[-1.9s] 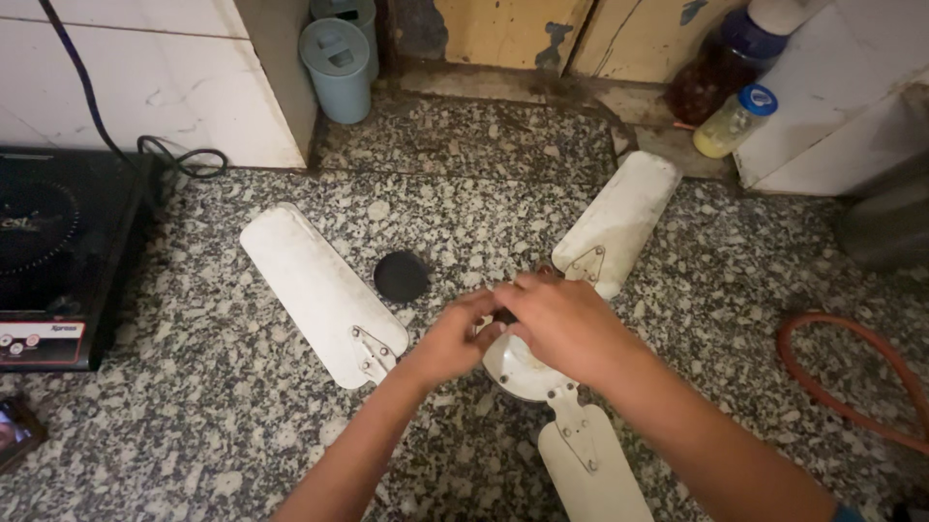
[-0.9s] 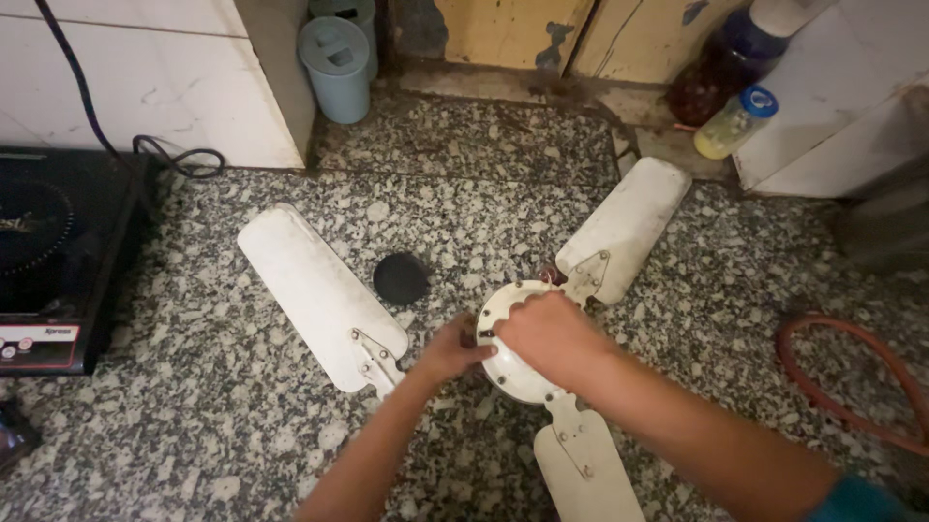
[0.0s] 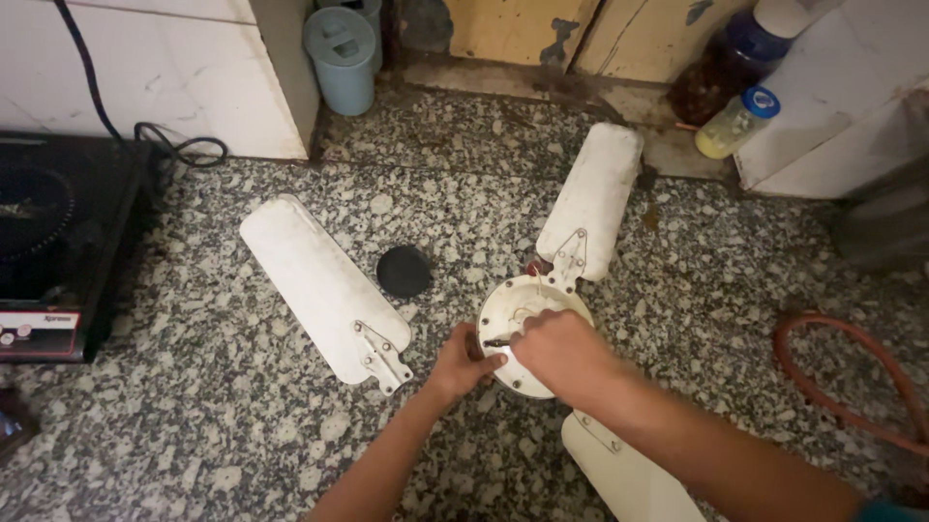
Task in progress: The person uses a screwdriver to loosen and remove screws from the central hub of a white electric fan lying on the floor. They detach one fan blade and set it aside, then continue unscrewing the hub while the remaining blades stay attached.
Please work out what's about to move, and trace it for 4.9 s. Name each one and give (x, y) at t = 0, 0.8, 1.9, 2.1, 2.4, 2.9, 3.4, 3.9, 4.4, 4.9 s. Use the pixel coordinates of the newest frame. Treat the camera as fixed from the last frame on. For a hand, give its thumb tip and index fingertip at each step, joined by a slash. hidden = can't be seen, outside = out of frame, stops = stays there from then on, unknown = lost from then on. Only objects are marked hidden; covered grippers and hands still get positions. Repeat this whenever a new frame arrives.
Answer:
white ceiling fan hub with two blades: (534, 331) (535, 334) (529, 336) (531, 337) (532, 336) (531, 334) (527, 346) (533, 348) (549, 342) (547, 352)
black-handled screwdriver: (508, 341) (509, 346) (494, 348) (495, 348) (496, 347) (515, 350) (552, 338) (567, 325) (510, 358) (556, 411)
left hand: (503, 358)/(482, 336) (510, 364)/(489, 334) (509, 370)/(488, 337) (510, 370)/(486, 337) (512, 369)/(488, 343) (513, 366)/(488, 328) (521, 396)/(486, 376) (475, 379)/(471, 381) (412, 355)/(397, 341) (405, 347)/(389, 342)
right hand: (540, 355)/(536, 351) (546, 356)/(529, 356) (536, 356)/(532, 356) (541, 356)/(526, 355) (531, 355)/(511, 356) (530, 366)/(519, 352) (551, 351)/(548, 323) (559, 337)/(569, 314) (510, 371)/(515, 355) (560, 426)/(557, 407)

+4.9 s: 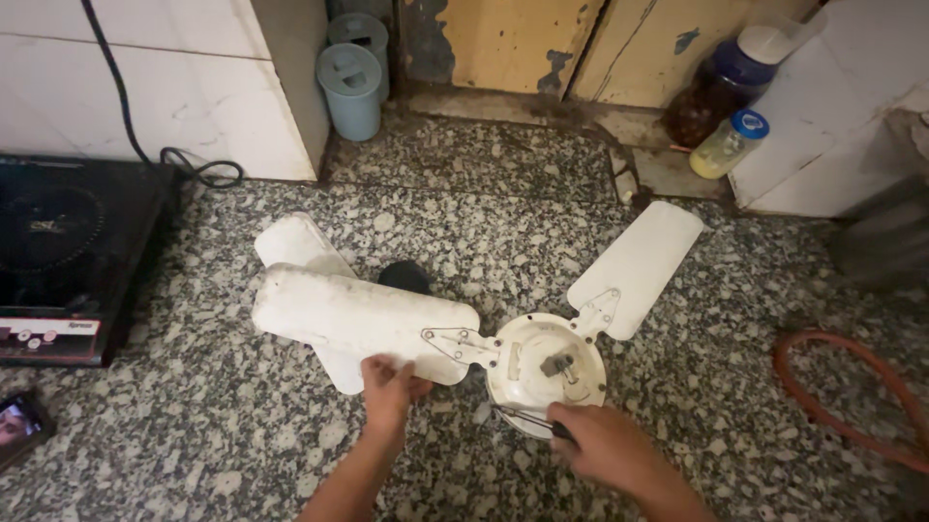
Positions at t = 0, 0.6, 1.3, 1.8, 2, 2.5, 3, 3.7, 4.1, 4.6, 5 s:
white ceiling fan hub with two blades: (546, 370) (542, 368) (535, 372) (528, 377) (529, 378) (524, 375) (527, 375) stops
black-handled screwdriver: (552, 426) (534, 381) (519, 373) (506, 368) (518, 371) (506, 367) (515, 365) (520, 369) (506, 370) (522, 365) (520, 368)
left hand: (408, 362)/(393, 358) (398, 362)/(408, 380) (401, 366)/(411, 378) (400, 364)/(405, 367) (401, 365)/(407, 368) (402, 360)/(406, 374) (403, 360)/(410, 373) (400, 361)/(406, 373) stops
right hand: (555, 442)/(553, 423) (547, 402)/(535, 379) (552, 384)/(530, 376) (529, 380)/(526, 379) (523, 384)/(535, 381) (538, 376)/(521, 349) (531, 369)/(533, 357) (523, 379)/(537, 356) (515, 374)/(550, 371) (519, 379)/(539, 354) (521, 377)/(531, 350)

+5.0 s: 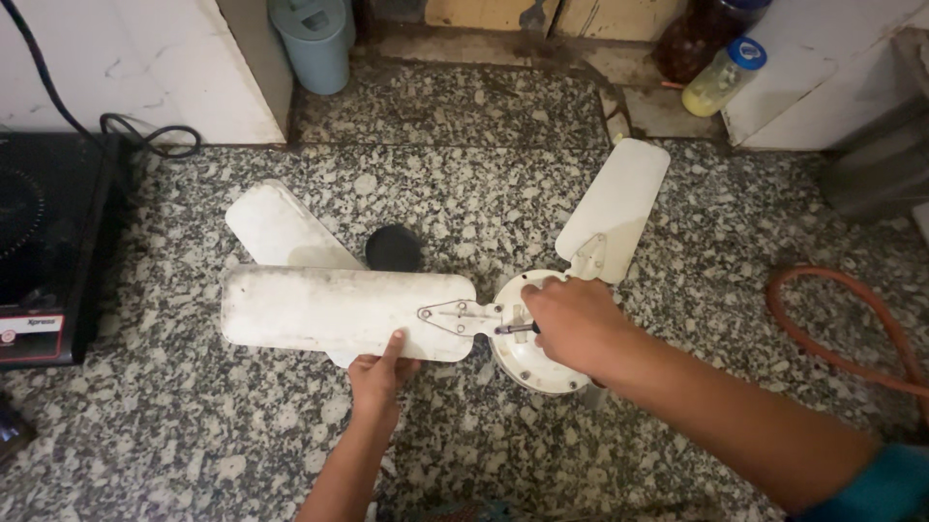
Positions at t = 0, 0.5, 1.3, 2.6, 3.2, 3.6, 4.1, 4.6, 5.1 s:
black-handled screwdriver: (530, 328) (518, 330) (522, 332) (512, 327) (514, 307) (523, 302) (524, 315) (524, 309) (531, 310)
left hand: (399, 333)/(404, 345) (393, 345)/(402, 366) (391, 365)/(397, 395) (501, 339)/(495, 330) (514, 324)/(516, 308) (512, 326)/(516, 310) (512, 333)/(515, 310) (514, 335)/(519, 312) (505, 344)/(509, 316)
right hand: (532, 337)/(539, 308) (525, 333)/(549, 322) (538, 337)/(542, 321) (527, 332)/(522, 302) (508, 315)/(506, 294) (513, 320)/(516, 295) (516, 322)/(517, 305) (519, 322)/(521, 296) (515, 317)/(525, 300)

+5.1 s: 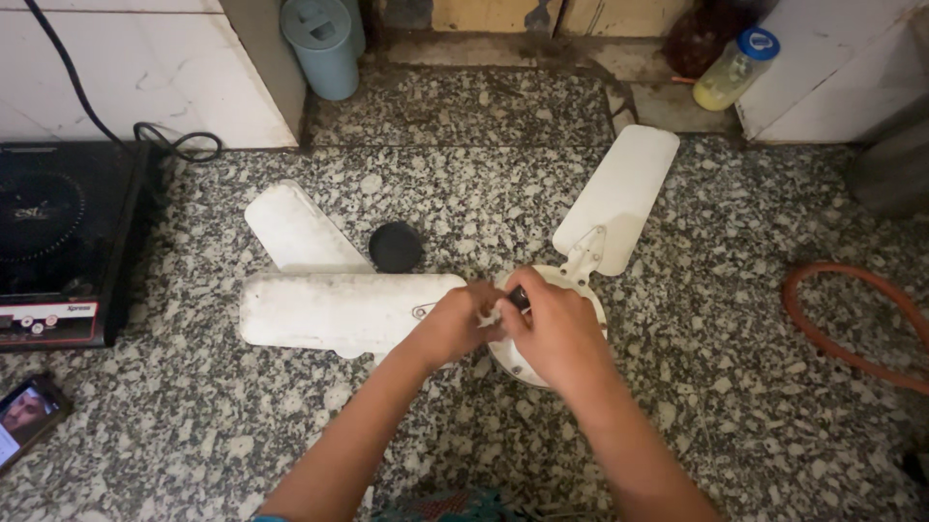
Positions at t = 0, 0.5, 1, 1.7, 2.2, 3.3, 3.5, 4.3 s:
black-handled screwdriver: (518, 299) (536, 300) (578, 274) (587, 289) (554, 322) (533, 324) (532, 321) (515, 308)
small metal screw: hidden (490, 324) (433, 279) hidden hidden hidden hidden hidden
left hand: (500, 334)/(505, 307) (490, 334)/(489, 328) (444, 282)/(446, 277) (451, 268)/(446, 252) (454, 367)/(466, 276) (458, 381)/(457, 285) stops
right hand: (502, 305)/(513, 288) (530, 301)/(536, 289) (587, 272)/(591, 267) (590, 281)/(568, 264) (549, 331)/(540, 315) (535, 329)/(527, 320) (542, 324)/(534, 321) (542, 319)/(535, 303)

